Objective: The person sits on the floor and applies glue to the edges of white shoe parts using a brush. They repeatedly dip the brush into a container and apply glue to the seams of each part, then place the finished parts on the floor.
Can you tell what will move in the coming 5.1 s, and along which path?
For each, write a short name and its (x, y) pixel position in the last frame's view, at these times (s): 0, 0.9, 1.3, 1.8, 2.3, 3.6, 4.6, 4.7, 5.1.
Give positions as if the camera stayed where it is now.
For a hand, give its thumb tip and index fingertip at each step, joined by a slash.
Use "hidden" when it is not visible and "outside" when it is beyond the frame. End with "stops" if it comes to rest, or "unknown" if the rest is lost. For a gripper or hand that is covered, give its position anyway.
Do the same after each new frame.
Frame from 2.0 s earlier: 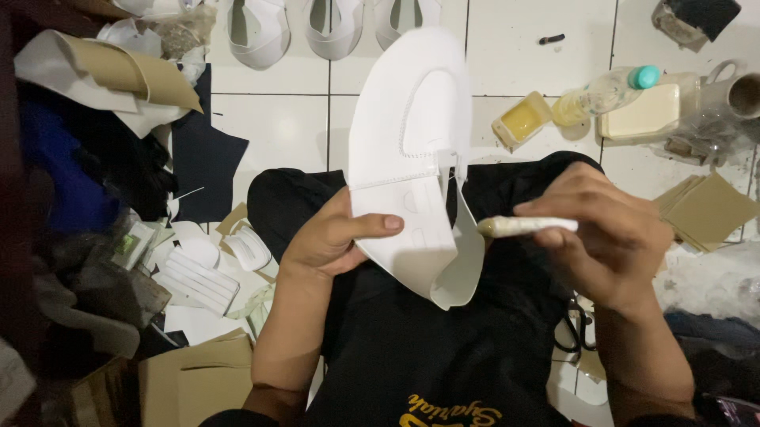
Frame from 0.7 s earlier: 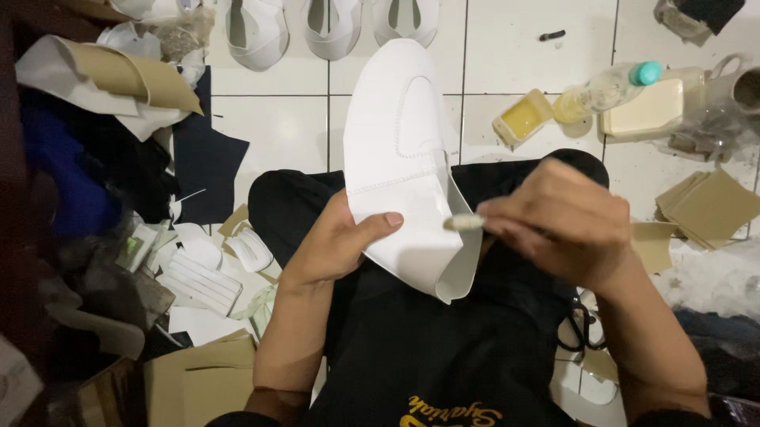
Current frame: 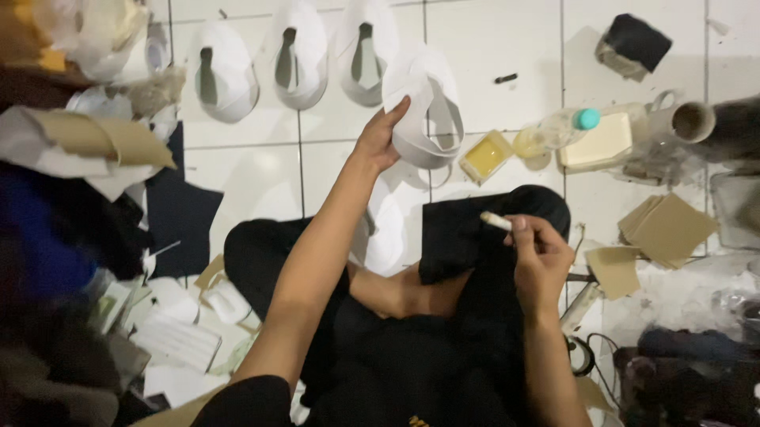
white shoe upper: (424, 107) (437, 66) stops
white-handled glue brush: (499, 222) (551, 222) (633, 268) (746, 320) (750, 344) (562, 184) (505, 150) (511, 139) (499, 142)
clear bottle with teal cap: (555, 133) (555, 133) (576, 139) (685, 211) (666, 204) stops
small tub of yellow glue: (486, 157) (486, 157) (486, 157) (486, 157) (486, 157) (486, 157) (468, 150) (466, 153) (459, 150)
left hand: (414, 104)/(420, 99) (464, 132)/(462, 133) (574, 169)/(570, 131) (677, 242)/(687, 197) (609, 218)/(618, 179) (427, 193)/(411, 170) (458, 163)/(454, 174) (459, 169)/(444, 180) (456, 176)/(459, 173)
right hand: (521, 221)/(511, 225) (574, 232)/(557, 232) (649, 286)/(637, 282) outside/(755, 334) outside/(753, 369) (579, 197)/(571, 194) (513, 158)/(499, 156) (519, 144)/(507, 142) (506, 143)/(493, 146)

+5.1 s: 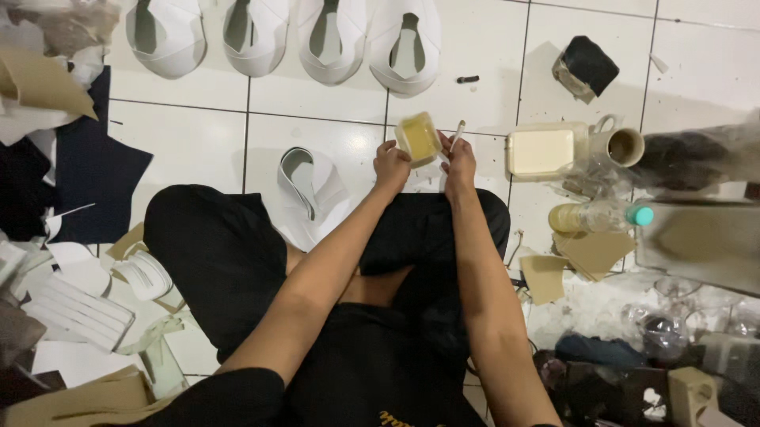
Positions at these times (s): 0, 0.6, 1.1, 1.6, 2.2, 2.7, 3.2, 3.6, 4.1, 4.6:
white shoe upper: (312, 197) (312, 197) (312, 197) (312, 197) (312, 197) (317, 197) (311, 189) (278, 181) (253, 190) (276, 212)
white-handled glue brush: (457, 135) (447, 149) (445, 148) (450, 138) (411, 139) (412, 142) (416, 160) (423, 162) (419, 161) (400, 189)
small tub of yellow glue: (418, 138) (413, 138) (412, 141) (400, 142) stops
left hand: (412, 164)/(414, 161) (427, 185)/(419, 179) (416, 183)/(385, 152) (351, 182)/(354, 176) (289, 179)/(278, 183) (313, 213)/(282, 196) (300, 190)/(296, 182) (258, 170)/(275, 154) (235, 185)/(270, 162) (261, 223)/(286, 199)
right hand: (464, 137)/(451, 139) (451, 156)/(441, 155) (450, 152)/(440, 153) (452, 147)/(455, 145) (408, 147)/(414, 142) (405, 149)/(414, 145) (411, 164)/(422, 167) (421, 165)/(430, 170) (418, 168)/(430, 172) (404, 203)/(409, 184)

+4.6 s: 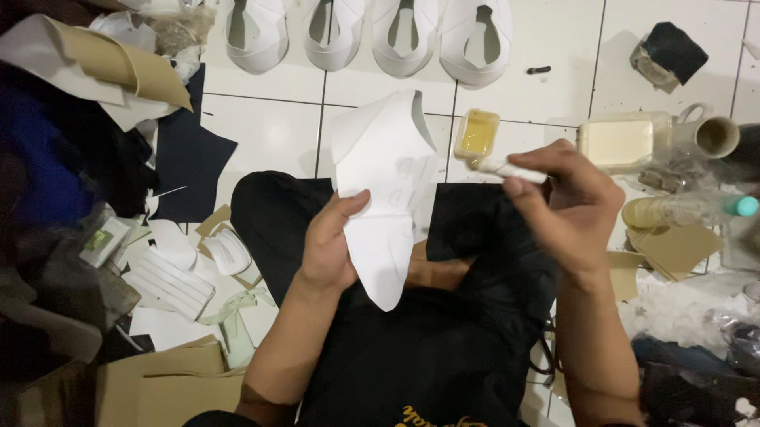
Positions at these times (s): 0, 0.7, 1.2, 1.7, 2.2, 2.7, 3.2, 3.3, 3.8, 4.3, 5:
white shoe upper: (380, 192) (381, 223) (378, 232) (375, 242) (373, 244) (366, 247) (378, 251) (379, 251) (375, 245) (381, 244) (387, 221)
white-handled glue brush: (508, 170) (481, 188) (462, 222) (450, 236) (438, 237) (435, 248) (460, 205) (475, 194) (445, 251) (455, 313) (468, 237)
left hand: (365, 202)/(385, 182) (368, 231)/(391, 204) (359, 223)/(396, 200) (347, 200)/(393, 191) (349, 197)/(393, 190) (344, 194)/(399, 183) (358, 207)/(400, 202) (359, 209)/(401, 205) (351, 193)/(415, 188) (364, 185)/(414, 188) (380, 231)/(394, 236)
right hand: (512, 182)/(518, 165) (490, 195)/(492, 188) (464, 230)/(466, 217) (457, 240)/(457, 238) (456, 242)/(453, 241) (458, 260)/(451, 251) (474, 218)/(476, 207) (486, 204)/(488, 194) (459, 260)/(454, 252) (458, 320)/(454, 320) (478, 246)/(472, 228)

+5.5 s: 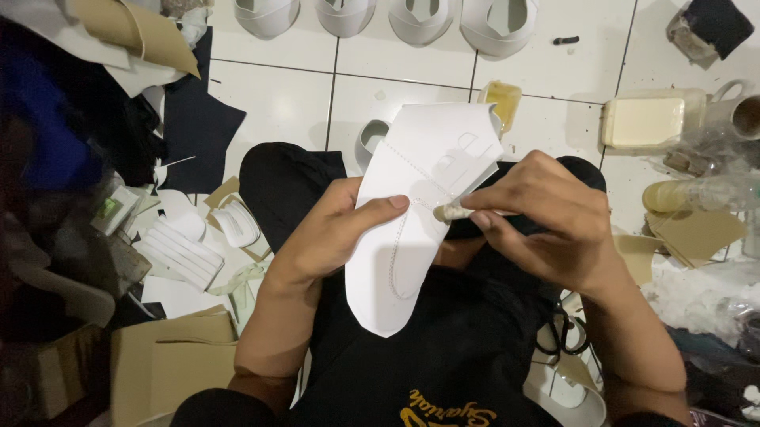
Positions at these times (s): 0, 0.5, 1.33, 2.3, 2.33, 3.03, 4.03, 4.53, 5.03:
white shoe upper: (412, 208) (411, 207) (411, 170) (410, 161) (410, 161) (410, 166) (377, 154) (381, 153) (394, 149)
white-handled glue brush: (465, 212) (457, 222) (473, 264) (485, 165) (485, 164) (465, 192) (506, 106) (512, 132) (508, 150)
left hand: (404, 207)/(414, 219) (395, 199)/(407, 208) (392, 239)/(408, 220) (417, 202)/(418, 153) (417, 202)/(419, 154) (419, 206)/(430, 165) (359, 159)/(366, 147) (364, 160)/(371, 144) (385, 164)/(392, 176)
right hand: (473, 215)/(465, 207) (478, 229)/(469, 220) (452, 275)/(440, 268) (489, 172)/(488, 167) (489, 171)/(488, 166) (470, 197)/(467, 188) (505, 114)/(512, 110) (507, 138)/(520, 140) (510, 167)/(517, 152)

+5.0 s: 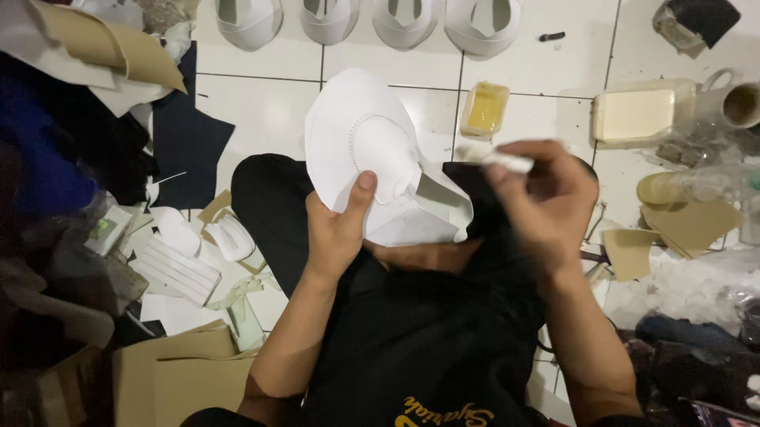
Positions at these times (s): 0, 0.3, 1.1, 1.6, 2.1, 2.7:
white shoe upper: (380, 164) (380, 171) (388, 180) (387, 180) (397, 183) (404, 200)
white-handled glue brush: (495, 159) (457, 185) (442, 214) (431, 238) (473, 201) (436, 214)
left hand: (371, 179)/(380, 190) (377, 187)/(377, 222) (388, 177)/(376, 216) (391, 160)/(387, 154) (399, 213)/(396, 221) (400, 214)/(403, 227)
right hand: (498, 176)/(504, 160) (458, 193)/(457, 180) (439, 218)/(433, 210) (431, 250)/(430, 243) (474, 215)/(481, 192) (463, 222)/(446, 224)

